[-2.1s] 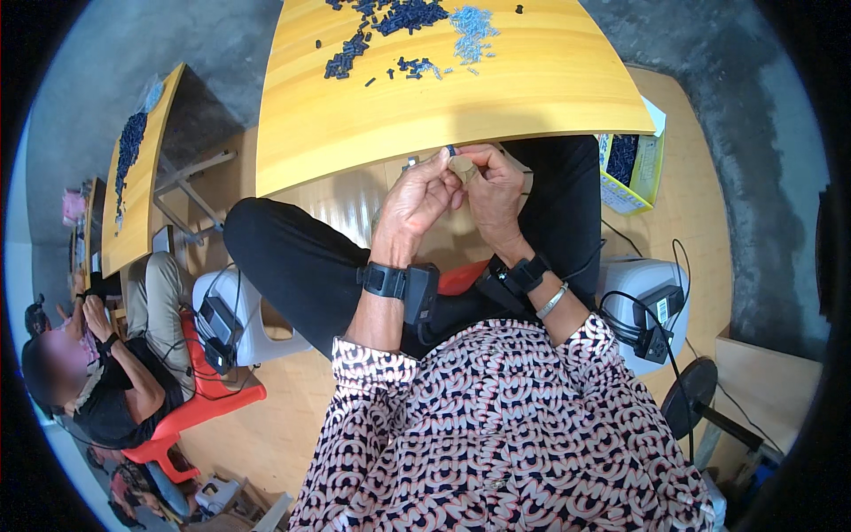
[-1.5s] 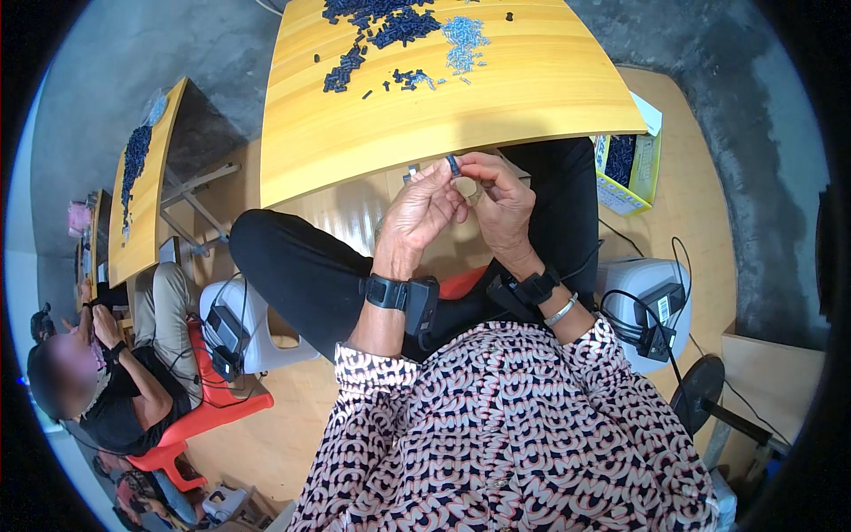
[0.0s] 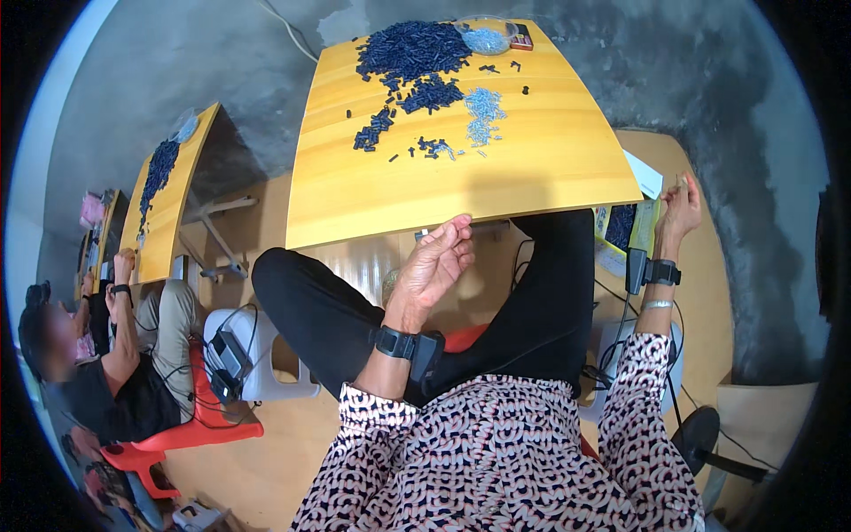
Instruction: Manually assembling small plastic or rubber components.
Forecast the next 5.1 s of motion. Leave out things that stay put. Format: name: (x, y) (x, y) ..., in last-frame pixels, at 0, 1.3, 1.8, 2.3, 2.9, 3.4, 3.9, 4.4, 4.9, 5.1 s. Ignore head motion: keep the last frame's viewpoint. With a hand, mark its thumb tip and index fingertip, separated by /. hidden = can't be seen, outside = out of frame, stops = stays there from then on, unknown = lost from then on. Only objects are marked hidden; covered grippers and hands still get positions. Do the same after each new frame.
dark blue plastic sleeve: hidden hidden (397, 156) (415, 198) (418, 212) (422, 215) (416, 213) (423, 217) (431, 221) (433, 222)
right hand: (681, 179)/(684, 173) (381, 144)/(382, 143) (411, 145)/(404, 144) (428, 201)/(419, 190) (437, 214)/(426, 194) (447, 220)/(439, 203) (446, 231)/(438, 218) (486, 183)/(480, 176) (517, 135)/(510, 133) (528, 128)/(527, 130)

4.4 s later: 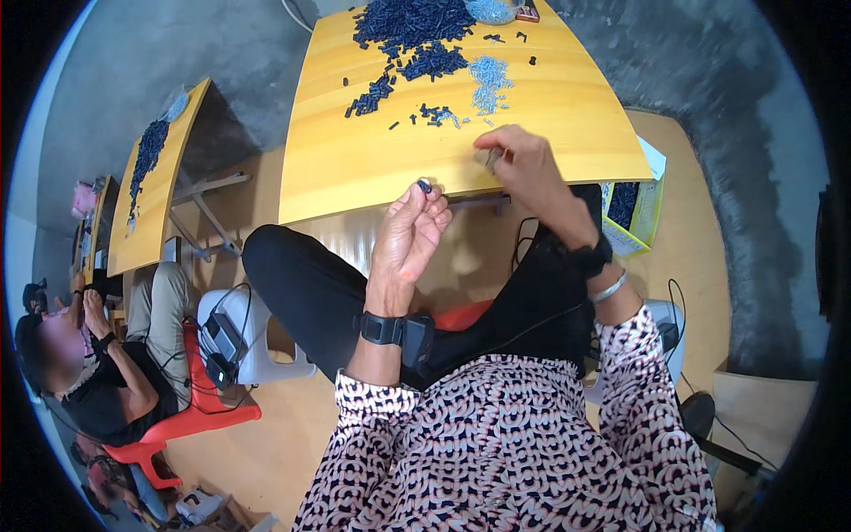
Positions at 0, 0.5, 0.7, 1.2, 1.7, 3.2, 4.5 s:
dark blue plastic sleeve: (424, 186) (432, 190) (435, 192) (442, 194) (444, 196) (448, 198) (434, 191)
tiny light blue insert: hidden hidden hidden hidden hidden (517, 105) (494, 154)
left hand: (414, 186)/(426, 187) (422, 188)/(435, 190) (427, 191)/(438, 190) (434, 195)/(446, 195) (436, 194)/(448, 195) (441, 198)/(453, 199) (425, 191)/(437, 190)
right hand: (491, 151)/(485, 143) (522, 103)/(515, 101) (534, 97)/(532, 99) (506, 89)/(502, 86) (511, 94)/(495, 90) (527, 99)/(522, 98) (499, 156)/(485, 146)

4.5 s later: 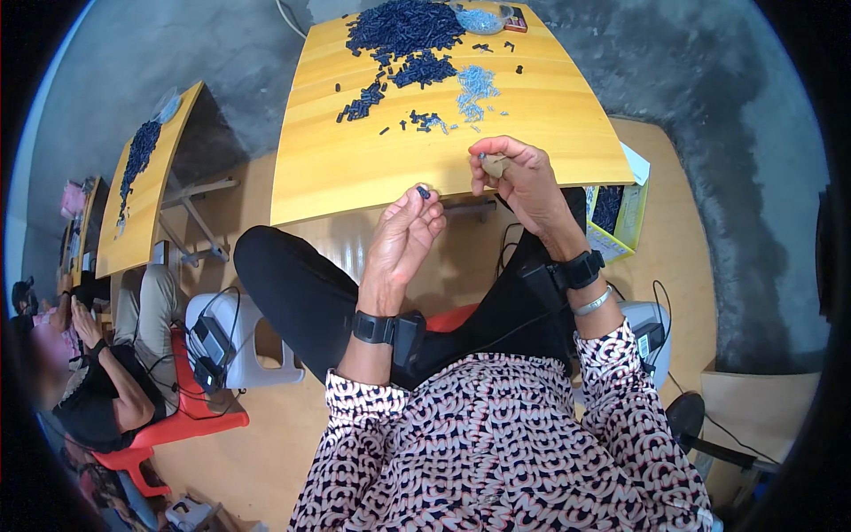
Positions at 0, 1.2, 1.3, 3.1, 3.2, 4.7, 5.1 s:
dark blue plastic sleeve: (423, 193) (426, 190) (426, 190) (440, 198) (440, 198) (449, 203) (454, 204)
tiny light blue insert: (481, 157) (447, 190) (446, 191) (448, 199) (448, 199) (453, 205) hidden
left hand: (415, 192)/(426, 192) (415, 190)/(428, 188) (416, 190)/(428, 188) (431, 197)/(440, 192) (432, 197)/(441, 192) (440, 205)/(450, 196) (448, 205)/(457, 200)
right hand: (486, 159)/(473, 149) (457, 200)/(452, 186) (457, 201)/(453, 187) (461, 214)/(456, 201) (461, 214)/(456, 202) (460, 207)/(456, 203) (466, 208)/(460, 205)

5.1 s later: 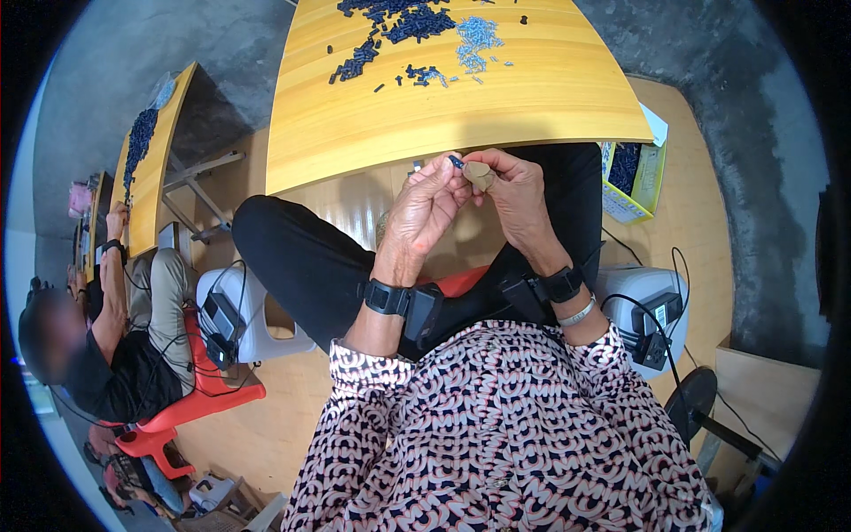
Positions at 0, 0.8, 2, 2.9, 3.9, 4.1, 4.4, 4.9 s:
dark blue plastic sleeve: (456, 162) (436, 156) (431, 136) (417, 133) (439, 146) (441, 147) (447, 149) (449, 151)
small dark blue plastic plug: hidden hidden hidden (454, 117) (457, 153) stops
left hand: (449, 163)/(459, 158) (429, 161)/(439, 155) (419, 135)/(434, 136) (407, 133)/(419, 131) (429, 146)/(442, 141) (432, 149)/(445, 141) (439, 151)/(450, 141) (440, 150)/(452, 145)
right hand: (470, 167)/(463, 164) (466, 156)/(456, 150) (432, 31)/(432, 34) (460, 119)/(454, 114) (471, 163)/(468, 149) (468, 167)/(467, 154) (473, 170)/(472, 155) (478, 176)/(470, 159)

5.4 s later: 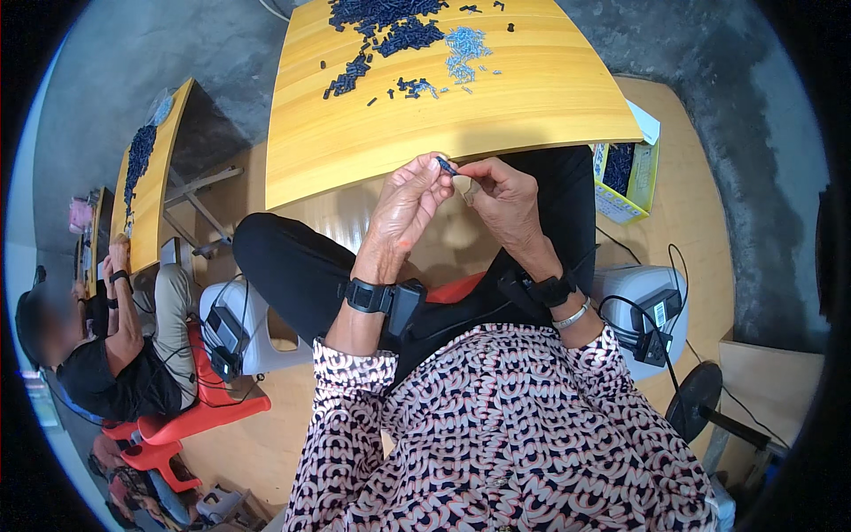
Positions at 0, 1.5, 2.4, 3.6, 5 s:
left hand: (435, 163)/(444, 158) (447, 165)/(458, 169) stops

